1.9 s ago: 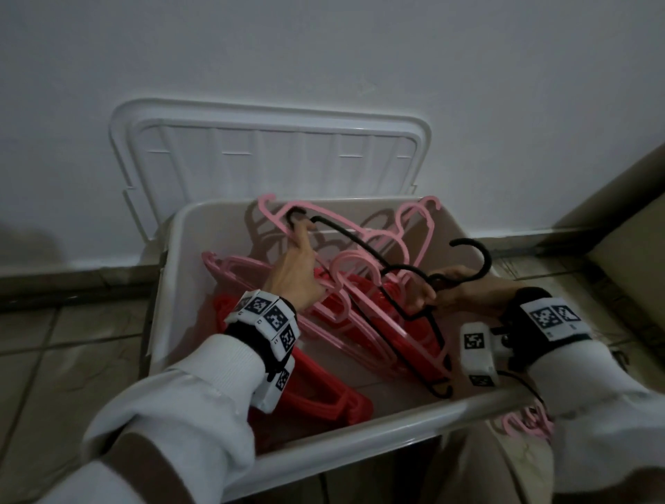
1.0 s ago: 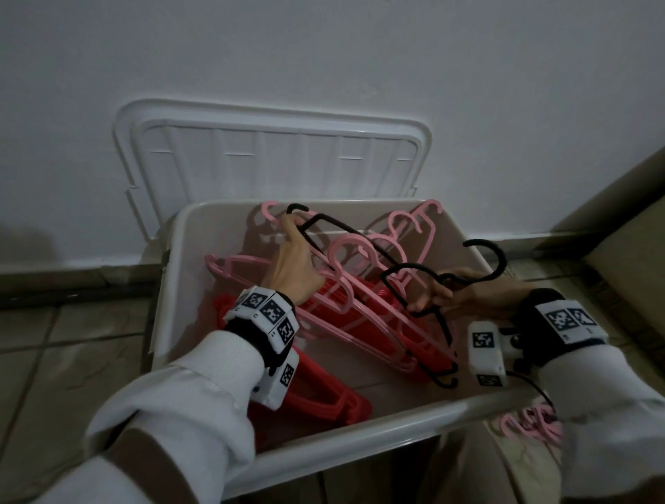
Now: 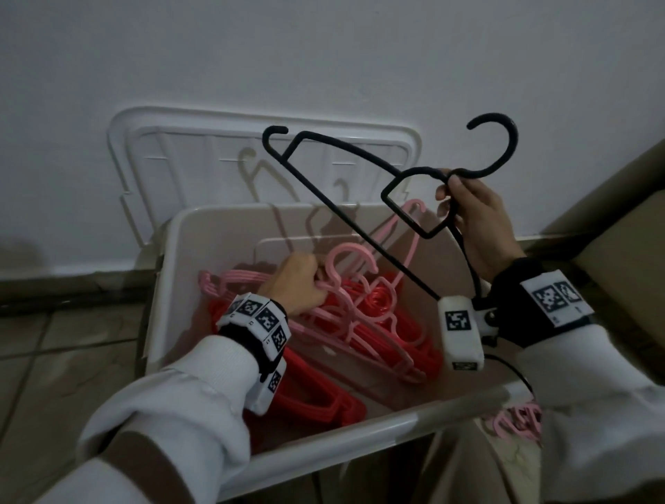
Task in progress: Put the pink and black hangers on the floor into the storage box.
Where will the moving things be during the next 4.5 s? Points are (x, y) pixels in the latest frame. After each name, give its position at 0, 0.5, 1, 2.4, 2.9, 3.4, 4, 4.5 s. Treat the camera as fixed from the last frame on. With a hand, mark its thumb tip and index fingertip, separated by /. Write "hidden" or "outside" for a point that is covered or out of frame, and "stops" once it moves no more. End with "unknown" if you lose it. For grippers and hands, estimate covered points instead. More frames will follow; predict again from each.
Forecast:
black plastic hanger: (407, 208) (412, 209) (475, 292) (349, 294) (339, 306) (329, 336) (343, 305) (340, 299)
stack of pink hangers: (327, 317) (324, 315) (324, 315) (325, 310) (317, 316) (311, 327) (322, 313) (323, 310)
pink plastic hanger: (387, 255) (387, 255) (387, 255) (387, 255) (387, 255) (369, 256) (365, 251) (368, 247)
left hand: (326, 286)/(333, 288) (325, 286)/(339, 284) (330, 294)/(341, 287) (335, 274)/(335, 271) (326, 294)/(330, 293) (321, 304)/(326, 301) (331, 280)/(336, 264) (329, 286)/(326, 289)
right hand: (449, 177)/(433, 175) (439, 171)/(436, 168) (443, 200)/(424, 217) (351, 264)/(343, 275) (367, 318)/(370, 319) (341, 304)/(346, 303) (355, 282)/(359, 289) (367, 293)/(373, 296)

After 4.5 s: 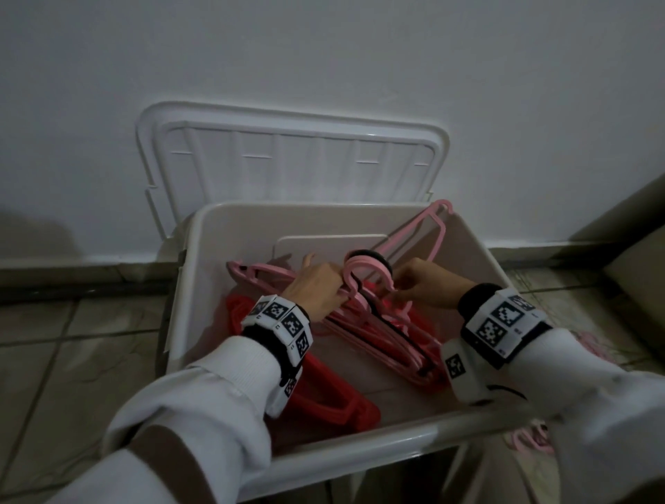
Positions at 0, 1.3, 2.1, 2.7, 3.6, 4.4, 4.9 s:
black plastic hanger: (359, 301) (366, 314) (376, 313) (377, 271) (366, 261) hidden hidden
stack of pink hangers: (341, 312) (343, 317) (356, 321) (365, 300) (356, 295) (354, 275) (310, 306)
pink plastic hanger: (403, 255) (404, 235) (426, 175) (384, 266) hidden hidden hidden
left hand: (347, 287)/(344, 290) (349, 293)/(336, 294) (360, 298)/(345, 299) (366, 266)/(365, 254) (357, 261)/(362, 261) (339, 247)/(335, 250) (282, 298)/(279, 301)
right hand: (387, 296)/(393, 299) (413, 237)/(412, 233) (448, 175)/(443, 158) (391, 253)/(397, 265) (370, 288)/(382, 278) (348, 244)/(356, 239) (293, 287)/(311, 281)

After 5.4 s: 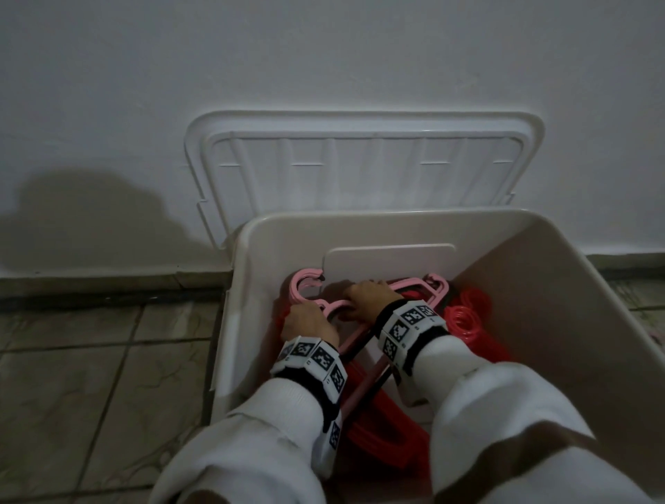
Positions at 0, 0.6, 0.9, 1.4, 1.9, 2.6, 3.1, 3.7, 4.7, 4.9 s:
stack of pink hangers: (355, 335) (359, 336) (353, 338) (361, 342) (355, 293) stops
pile of pink and black hangers: outside outside outside outside outside outside outside outside (657, 468) outside
left hand: (327, 323)/(307, 314) (328, 319)/(322, 317) (331, 322)/(322, 317) (331, 305)/(323, 306) (538, 305)/(517, 300) outside/(641, 395) outside outside outside/(620, 412) outside/(655, 451)
right hand: (340, 314)/(347, 300) (347, 310)/(349, 299) (345, 311)/(350, 303) (366, 310)/(368, 296) (557, 302)/(537, 271) outside (634, 499)/(614, 432) outside outside outside

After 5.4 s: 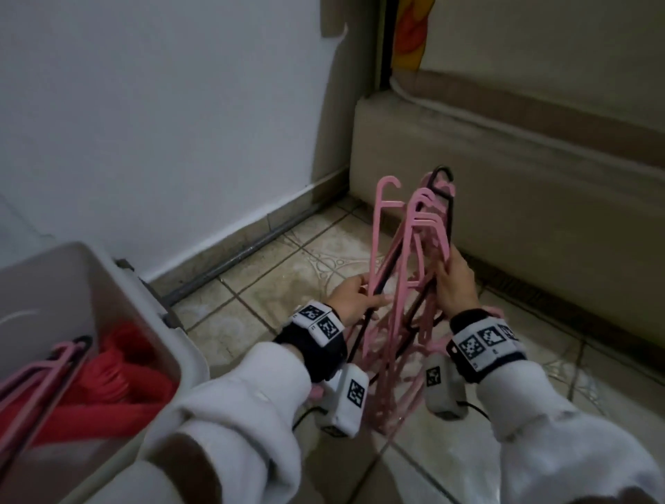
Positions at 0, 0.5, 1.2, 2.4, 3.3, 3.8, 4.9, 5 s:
pile of pink and black hangers: (405, 296) (416, 128) hidden outside stops
left hand: (387, 298)/(380, 292) (390, 146)/(365, 124) unknown
right hand: (433, 242)/(428, 241) (494, 16)/(461, 2) unknown

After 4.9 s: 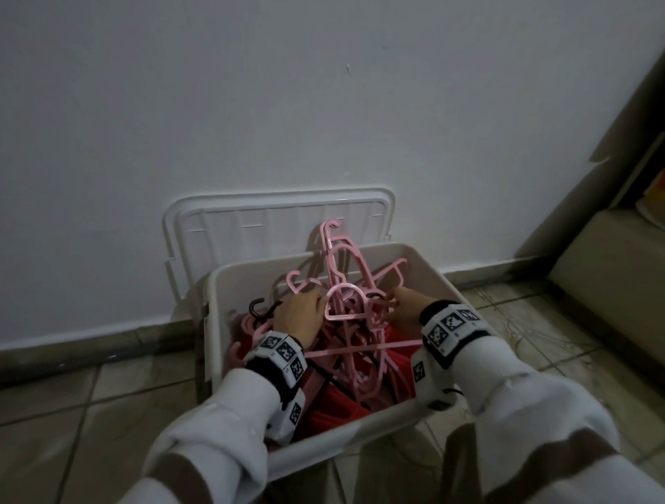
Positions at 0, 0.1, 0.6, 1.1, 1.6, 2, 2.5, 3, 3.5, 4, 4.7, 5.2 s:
pink plastic hanger: (345, 317) (345, 319) (338, 313) (339, 310) (347, 317) (359, 312) (355, 305) (348, 305) (350, 308) (358, 308) stops
pink plastic hanger: hidden hidden hidden (372, 302) (380, 289) (369, 267) (364, 273) (380, 251) (384, 251) (379, 258) (387, 236) (362, 275)
left hand: (327, 292)/(322, 301) (326, 294)/(320, 305) (324, 291)/(314, 296) (321, 294)/(312, 300) (333, 297)/(318, 308) (341, 296)/(329, 308) (337, 289)/(332, 295) (328, 297)/(329, 294) (329, 296)/(332, 290) (339, 292)/(336, 288) stops
right hand: (383, 317)/(388, 302) (386, 315)/(392, 304) (383, 315)/(395, 318) (387, 302)/(392, 305) (391, 260)/(398, 266) (378, 246)/(375, 248) (363, 259)/(356, 264) (393, 233)/(386, 239) (404, 242)/(390, 240) (392, 238)/(384, 240) (408, 209)/(396, 214) (370, 250)/(361, 252)

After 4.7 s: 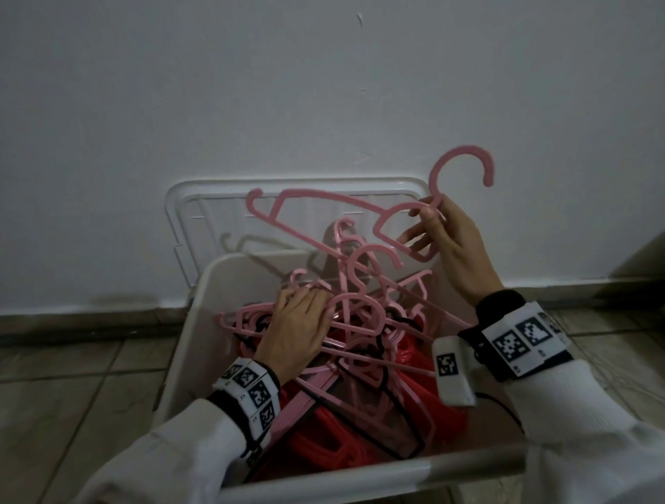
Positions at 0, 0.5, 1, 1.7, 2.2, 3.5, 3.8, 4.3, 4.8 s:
pink plastic hanger: (353, 327) (353, 330) (341, 318) (349, 340) (353, 344) (346, 309) (339, 307) (335, 304) (330, 271)
pink plastic hanger: (395, 239) (360, 285) (345, 307) hidden hidden hidden hidden hidden hidden
black plastic hanger: (348, 382) (348, 382) (348, 382) (352, 377) (352, 329) (345, 304) (347, 305) (335, 300) (328, 270)
pink plastic hanger: hidden hidden hidden hidden hidden (365, 388) (365, 388) (361, 386) (361, 365)
left hand: (333, 299)/(329, 301) (333, 299)/(329, 299) (323, 295)/(317, 285) (335, 310)/(331, 310) (338, 308)/(334, 304) (318, 289)/(325, 281) (314, 283)/(322, 279) (321, 277)/(319, 279) (301, 254)/(303, 249)
right hand: (425, 204)/(410, 210) (374, 254)/(361, 256) (356, 296)/(335, 285) (389, 321)/(379, 314) (391, 280)/(388, 284) (435, 286)/(434, 299) (418, 336)/(421, 340) (376, 355)/(384, 345) (378, 328)/(391, 341)

